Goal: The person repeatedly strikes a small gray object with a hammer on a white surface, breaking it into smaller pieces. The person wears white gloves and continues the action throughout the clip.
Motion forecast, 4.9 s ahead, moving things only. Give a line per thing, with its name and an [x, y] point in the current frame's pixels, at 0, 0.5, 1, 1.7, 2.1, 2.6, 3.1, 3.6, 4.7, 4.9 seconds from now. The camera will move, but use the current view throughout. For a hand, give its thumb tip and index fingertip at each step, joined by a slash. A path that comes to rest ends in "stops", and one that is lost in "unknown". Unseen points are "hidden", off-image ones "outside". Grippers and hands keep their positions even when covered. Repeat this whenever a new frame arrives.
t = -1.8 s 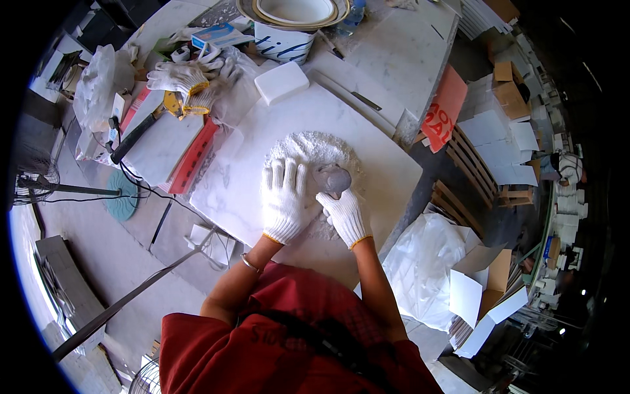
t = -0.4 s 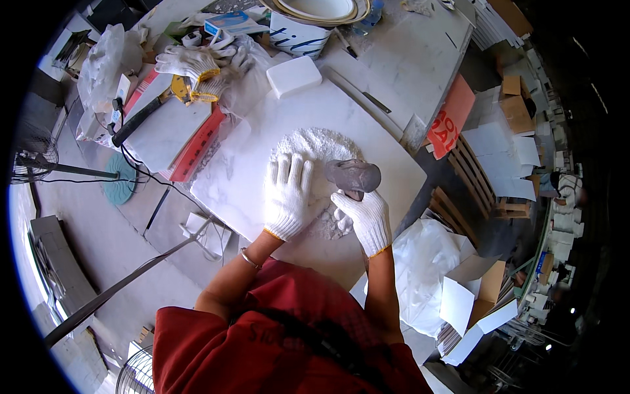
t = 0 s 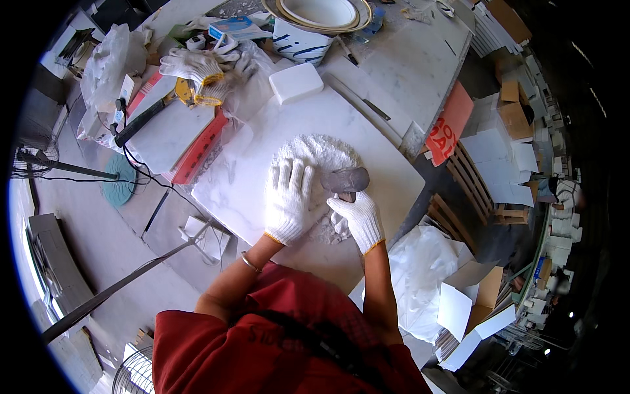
small sledgehammer with gray head: [345, 183] [338, 185] [337, 184] [349, 186] [336, 189] [336, 192] [335, 185] [332, 185] [335, 184] [348, 190]
right hand: [327, 198]/[334, 194] [323, 201]/[329, 198] [320, 200]/[327, 197] [327, 203]/[333, 201] [322, 203]/[327, 203] [321, 209]/[327, 207] [319, 200]/[327, 199] [318, 200]/[325, 200] [320, 200]/[326, 197] [329, 206]/[334, 202]

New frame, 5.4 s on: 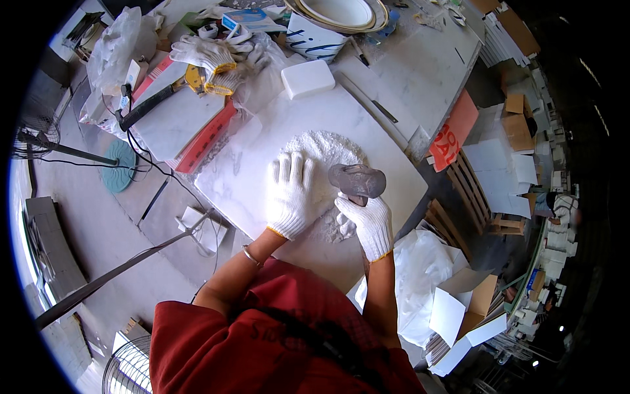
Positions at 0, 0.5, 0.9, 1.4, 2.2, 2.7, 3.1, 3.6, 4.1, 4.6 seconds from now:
small sledgehammer with gray head: [357, 183] [353, 184] [339, 184] [338, 184] [364, 189] [363, 186] [349, 185] [342, 186] [340, 186] [385, 241]
left hand: [324, 196]/[312, 164] [327, 197]/[314, 164] [325, 197]/[313, 164] [324, 197]/[312, 163] [330, 197]/[314, 163] [328, 195]/[315, 164] [328, 196]/[315, 161] [327, 197]/[314, 164] [326, 197]/[313, 165] [333, 233]/[332, 191]
right hand: [336, 199]/[340, 193] [332, 199]/[337, 194] [324, 201]/[328, 198] [323, 199]/[328, 197] [344, 205]/[346, 200] [341, 202]/[344, 196] [334, 198]/[337, 195] [327, 201]/[332, 200] [325, 204]/[332, 199] [370, 247]/[372, 248]

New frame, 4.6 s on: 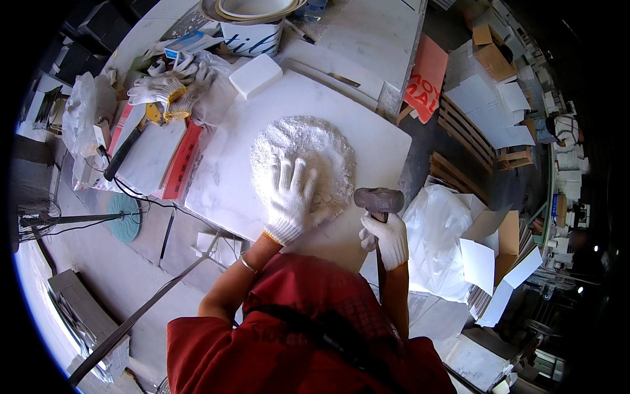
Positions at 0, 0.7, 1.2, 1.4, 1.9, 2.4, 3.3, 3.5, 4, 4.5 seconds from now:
small sledgehammer with gray head: [379, 203] [371, 229] [372, 228] [371, 214] [324, 163] [321, 162] [308, 170] [317, 159] [313, 160] [316, 171]
left hand: [327, 211]/[312, 170] [316, 187]/[309, 158] [313, 178]/[300, 147] [312, 177]/[291, 147] [312, 179]/[292, 146] [307, 178]/[289, 146] [303, 176]/[287, 147] [307, 176]/[287, 146] [306, 181]/[279, 148] [303, 178]/[281, 146]
right hand: [365, 213]/[368, 213] [359, 238]/[362, 239] [361, 237]/[364, 237] [359, 224]/[358, 224] [313, 180]/[320, 180] [310, 180]/[317, 177] [300, 185]/[311, 176] [304, 178]/[311, 177] [303, 177]/[309, 175] [307, 186]/[316, 178]

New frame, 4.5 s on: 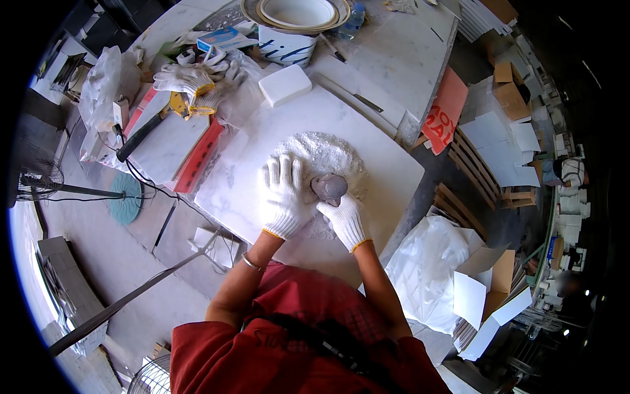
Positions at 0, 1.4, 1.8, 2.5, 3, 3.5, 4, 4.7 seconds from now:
small sledgehammer with gray head: [330, 189] [345, 187] [340, 178] [337, 190] [331, 188] [339, 185] [338, 181] [342, 222]
right hand: [318, 203]/[328, 196] [326, 203]/[329, 201] [324, 196]/[330, 193] [321, 206]/[330, 203] [319, 203]/[330, 203] [324, 201]/[332, 204] [321, 201]/[328, 204] [333, 236]/[340, 234]

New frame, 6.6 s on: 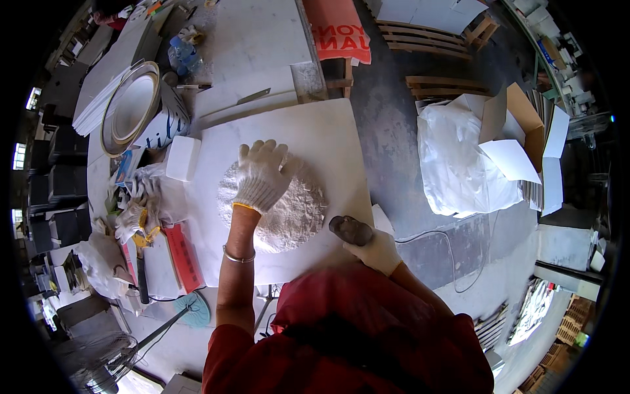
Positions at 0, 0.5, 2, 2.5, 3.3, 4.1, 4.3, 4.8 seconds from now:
small sledgehammer with gray head: [351, 231] [353, 232] [334, 219] [277, 189] [287, 189] [279, 188] stops
left hand: [299, 165]/[285, 151] [304, 188]/[295, 159] [284, 220]/[272, 203] [284, 213]/[245, 196] stops
right hand: [346, 245]/[352, 228] [347, 245]/[353, 228] [327, 239]/[333, 219] [278, 211]/[287, 201] [281, 212]/[286, 201] [278, 208]/[282, 200] stops

